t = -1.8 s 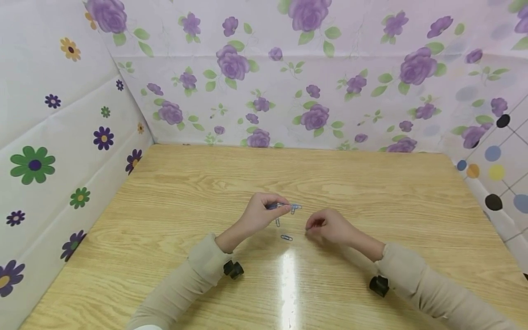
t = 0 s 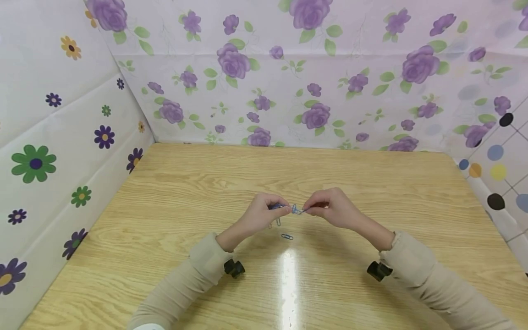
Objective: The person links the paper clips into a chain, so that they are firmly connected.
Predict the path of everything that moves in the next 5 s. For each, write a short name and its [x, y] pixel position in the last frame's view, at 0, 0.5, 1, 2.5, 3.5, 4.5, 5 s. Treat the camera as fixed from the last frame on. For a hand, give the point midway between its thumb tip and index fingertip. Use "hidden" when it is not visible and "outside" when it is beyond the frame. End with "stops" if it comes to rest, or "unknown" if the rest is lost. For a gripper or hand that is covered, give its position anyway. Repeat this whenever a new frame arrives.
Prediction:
blue paper clip: [294, 210] [294, 210] [294, 210] [294, 210] [295, 211] [303, 208] [308, 205]
right hand: [300, 210] [301, 207] [298, 208] [297, 202] [290, 206] [299, 206] [302, 207]

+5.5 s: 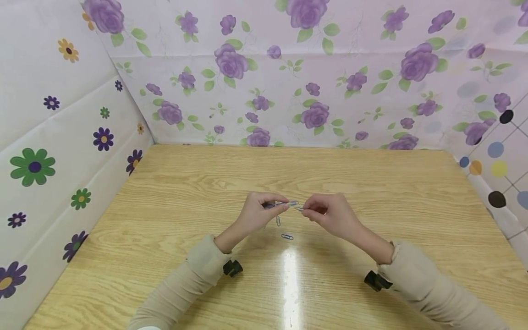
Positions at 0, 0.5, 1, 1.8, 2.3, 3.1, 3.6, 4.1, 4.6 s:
blue paper clip chain: [275, 204] [275, 206] [275, 206] [275, 210] [274, 208] [271, 208] [264, 205] [259, 202] [259, 202]
blue paper clip: [300, 209] [296, 208] [300, 207] [299, 204] [294, 208] [288, 207] [282, 204] [276, 200] [276, 200]
left hand: [285, 203] [285, 205] [285, 206] [280, 205] [286, 209] [281, 208] [276, 205] [268, 202] [268, 202]
right hand: [299, 211] [295, 209] [300, 208] [299, 205] [294, 205] [296, 210] [289, 223] [284, 234] [285, 239]

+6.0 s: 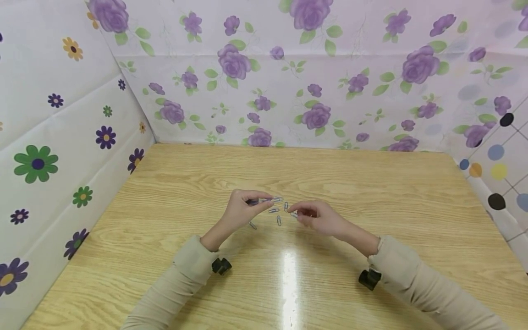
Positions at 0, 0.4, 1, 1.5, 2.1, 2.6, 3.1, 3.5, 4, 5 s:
blue paper clip chain: [260, 201] [261, 202] [261, 203] [262, 204] [262, 203] [259, 220] [259, 219] [257, 217] [257, 212] [257, 212]
blue paper clip: [294, 215] [290, 207] [283, 202] [281, 203] [285, 200] [284, 200] [283, 201] [279, 196] [275, 189] [274, 188]
left hand: [270, 200] [271, 201] [274, 203] [275, 204] [272, 204] [270, 202] [275, 202] [270, 197] [267, 191] [266, 190]
right hand: [289, 212] [288, 207] [281, 204] [281, 205] [285, 200] [285, 199] [284, 197] [287, 196] [281, 204] [283, 206]

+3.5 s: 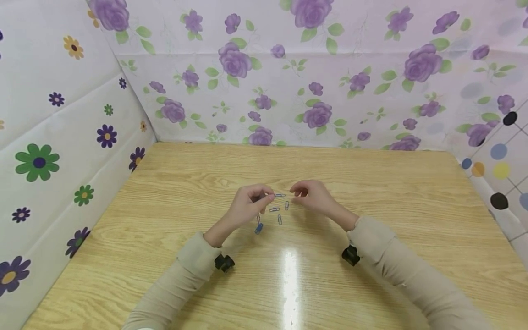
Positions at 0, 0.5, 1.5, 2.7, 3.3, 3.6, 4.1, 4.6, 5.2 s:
blue paper clip: [287, 205] [287, 205] [288, 204] [285, 189] [278, 191] stops
right hand: [288, 195] [282, 203] [283, 205] [283, 187] [276, 189] [275, 190] [278, 188] stops

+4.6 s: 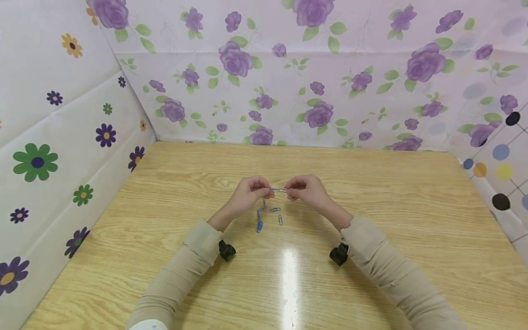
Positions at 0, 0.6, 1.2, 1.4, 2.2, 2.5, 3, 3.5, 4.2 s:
blue paper clip: [282, 190] [280, 191] [274, 186] [273, 185] [270, 185] [271, 186] [274, 191] [275, 192] [271, 196]
blue paper clip: [276, 209] [276, 209] [276, 209] [276, 209] [276, 209] [281, 202] [280, 188] [277, 191] [277, 198]
right hand: [282, 189] [280, 190] [282, 194] [279, 200] [275, 209] [279, 203] [280, 189] [276, 191] [278, 196]

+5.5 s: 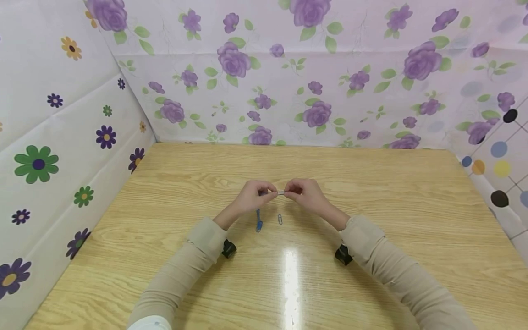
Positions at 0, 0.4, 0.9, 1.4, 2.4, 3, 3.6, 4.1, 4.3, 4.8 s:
blue paper clip: [280, 192] [278, 187] [277, 184] [277, 182] [280, 185] stops
blue paper clip: [280, 219] [280, 219] [280, 219] [280, 218] [282, 218] [291, 207] [292, 186] [281, 186] [283, 187] [289, 188]
right hand: [281, 193] [284, 195] [278, 214] [276, 216] [278, 217] [285, 204] [290, 186] [280, 182] [281, 184] [288, 187]

